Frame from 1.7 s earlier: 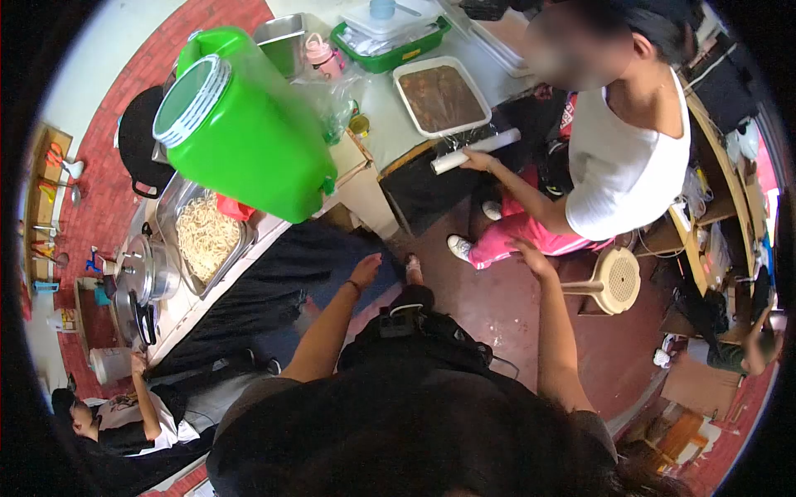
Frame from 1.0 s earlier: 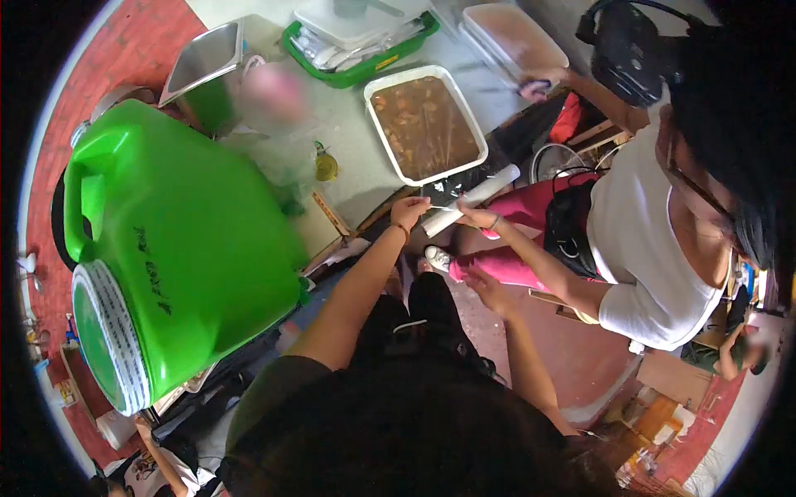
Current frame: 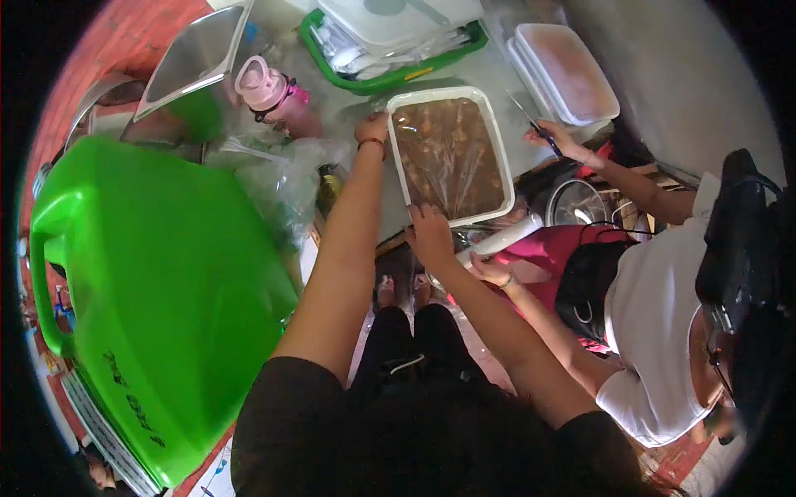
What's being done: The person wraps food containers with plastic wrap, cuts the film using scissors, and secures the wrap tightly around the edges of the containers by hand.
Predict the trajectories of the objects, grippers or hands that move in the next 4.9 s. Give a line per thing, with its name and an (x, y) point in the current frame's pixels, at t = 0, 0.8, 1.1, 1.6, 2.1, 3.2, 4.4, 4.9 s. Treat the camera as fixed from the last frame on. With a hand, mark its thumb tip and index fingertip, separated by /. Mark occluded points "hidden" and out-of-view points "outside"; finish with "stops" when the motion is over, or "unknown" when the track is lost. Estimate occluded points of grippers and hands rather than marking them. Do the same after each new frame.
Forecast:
left hand: (388, 111)/(383, 117) (382, 102)/(378, 108) (379, 100)/(373, 102) (385, 103)/(381, 95) (381, 102)/(385, 98) (416, 88)/(413, 91) (416, 89)/(407, 95) (417, 88)/(407, 96)
right hand: (414, 230)/(413, 209) (418, 222)/(420, 216) (415, 220)/(417, 219) (408, 232)/(410, 223) (409, 235)/(413, 226) (436, 87)/(440, 86) (438, 88)/(447, 90) (436, 85)/(445, 92)

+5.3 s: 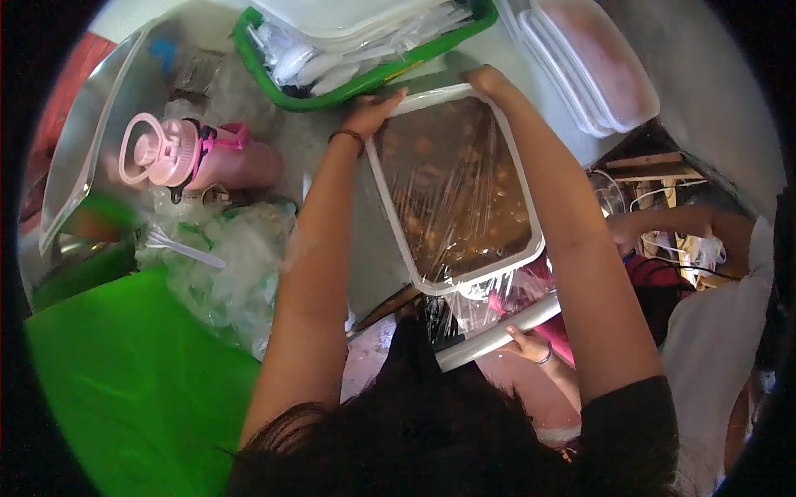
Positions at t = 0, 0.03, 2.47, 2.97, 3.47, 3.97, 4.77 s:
left hand: (406, 94)/(389, 101) (407, 95)/(391, 102) (394, 95)/(378, 100) (368, 136)/(370, 152) (361, 149)/(363, 163) (360, 151)/(364, 163) (367, 163)/(362, 158)
right hand: (455, 76)/(467, 81) (456, 77)/(466, 82) (465, 68)/(480, 74) (525, 128)/(514, 130) (530, 138)/(532, 141) (533, 143)/(535, 145) (530, 151)/(528, 144)

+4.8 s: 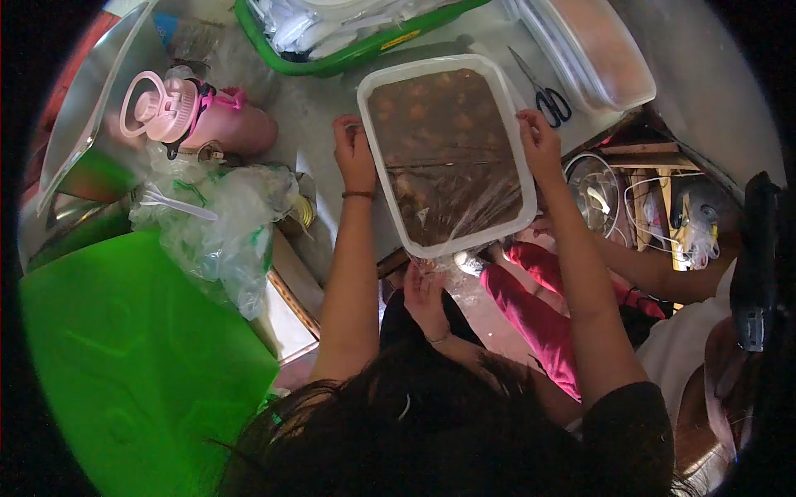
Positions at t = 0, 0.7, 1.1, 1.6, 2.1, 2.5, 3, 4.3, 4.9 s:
left hand: (360, 127)/(356, 122) (365, 124)/(368, 126) (366, 124)/(376, 129) (374, 137)/(380, 153) (378, 183)/(385, 195) (379, 196)/(383, 206) (386, 213)/(392, 226) (407, 244)/(399, 235) (400, 227)/(406, 236)
right hand: (523, 121)/(521, 115) (525, 122)/(523, 115) (523, 136)/(521, 127) (517, 156)/(524, 156) (529, 169)/(535, 174) (536, 175)/(536, 179) (540, 193)/(540, 196) (532, 200)/(539, 191) (528, 169)/(518, 172)

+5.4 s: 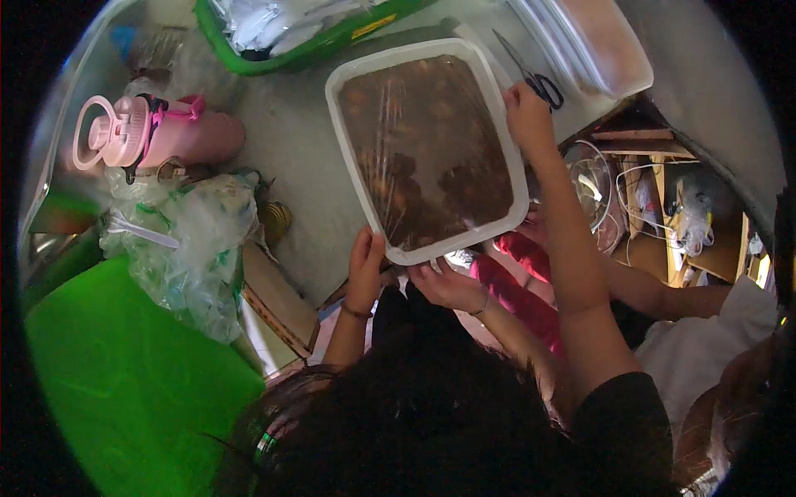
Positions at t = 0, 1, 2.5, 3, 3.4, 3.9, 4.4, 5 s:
clear plastic wrap sheet: (425, 152) (423, 148) (439, 143) (440, 133) (439, 133) (439, 133) (436, 136) (430, 144)
left hand: (378, 232)/(388, 231) (380, 233)/(388, 236) (469, 41)/(457, 46) (474, 34)/(463, 36) (474, 33)/(470, 36) (478, 37)/(473, 39) (476, 36)/(470, 37) (458, 31)/(445, 33)
right hand: (506, 91)/(510, 94) (455, 30)/(464, 34) (493, 76)/(498, 75) (493, 57)/(494, 57) (478, 45)/(481, 48) (483, 53)/(485, 59) (487, 52)/(491, 55) (488, 51)/(484, 47)

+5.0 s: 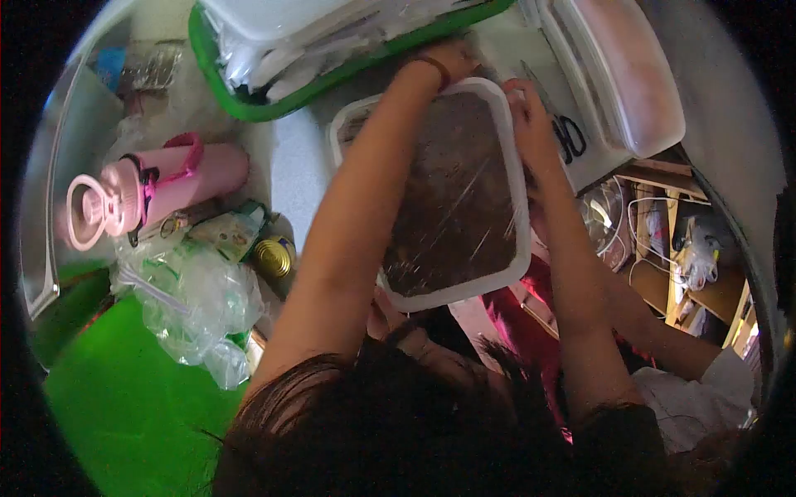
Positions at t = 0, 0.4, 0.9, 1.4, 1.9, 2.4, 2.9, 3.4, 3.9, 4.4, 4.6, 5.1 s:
left hand: (481, 65)/(466, 63) (333, 144)/(327, 138) (320, 145)/(319, 145) (319, 139)/(319, 137) (327, 142)/(326, 119) (358, 103)/(358, 95) (357, 104)/(361, 97) (356, 106)/(358, 100) (300, 156)/(319, 151) (363, 263)/(378, 261) (372, 282)/(389, 280) (398, 305)/(400, 302)
right hand: (511, 96)/(507, 89) (513, 99)/(506, 92) (506, 97)/(513, 104) (511, 96)/(517, 102) (509, 98)/(504, 90) (500, 97)/(504, 91) (449, 72)/(457, 70) (439, 66)/(448, 62) (536, 232)/(538, 217) (533, 228)/(532, 223) (535, 226)/(526, 222) (536, 251)/(526, 250)

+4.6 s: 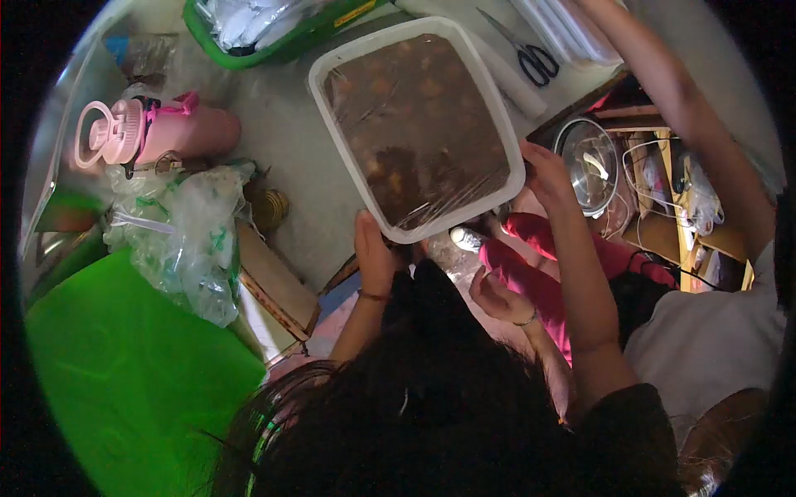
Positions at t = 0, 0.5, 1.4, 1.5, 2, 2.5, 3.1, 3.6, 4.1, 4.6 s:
translucent plastic container lid: hidden hidden (649, 201) (649, 201) (649, 201) (649, 201) (649, 201) (649, 201) (412, 130) (422, 125)
left hand: (365, 211)/(383, 212) (396, 238)/(399, 237) (394, 237)/(411, 236) (395, 237)/(410, 236) (407, 235)/(406, 241) (393, 121)/(375, 91) (308, 91)/(283, 80) (306, 92)/(311, 91) (305, 91)/(311, 100) (330, 101)/(317, 98)
right hand: (523, 143)/(513, 144) (530, 166)/(520, 168) (530, 188)/(518, 187) (523, 184)/(514, 182) (497, 199)/(499, 191) (514, 219)/(511, 204) (539, 246)/(514, 245) (511, 238)/(486, 248) (519, 84)/(511, 76) (454, 48)/(465, 25)

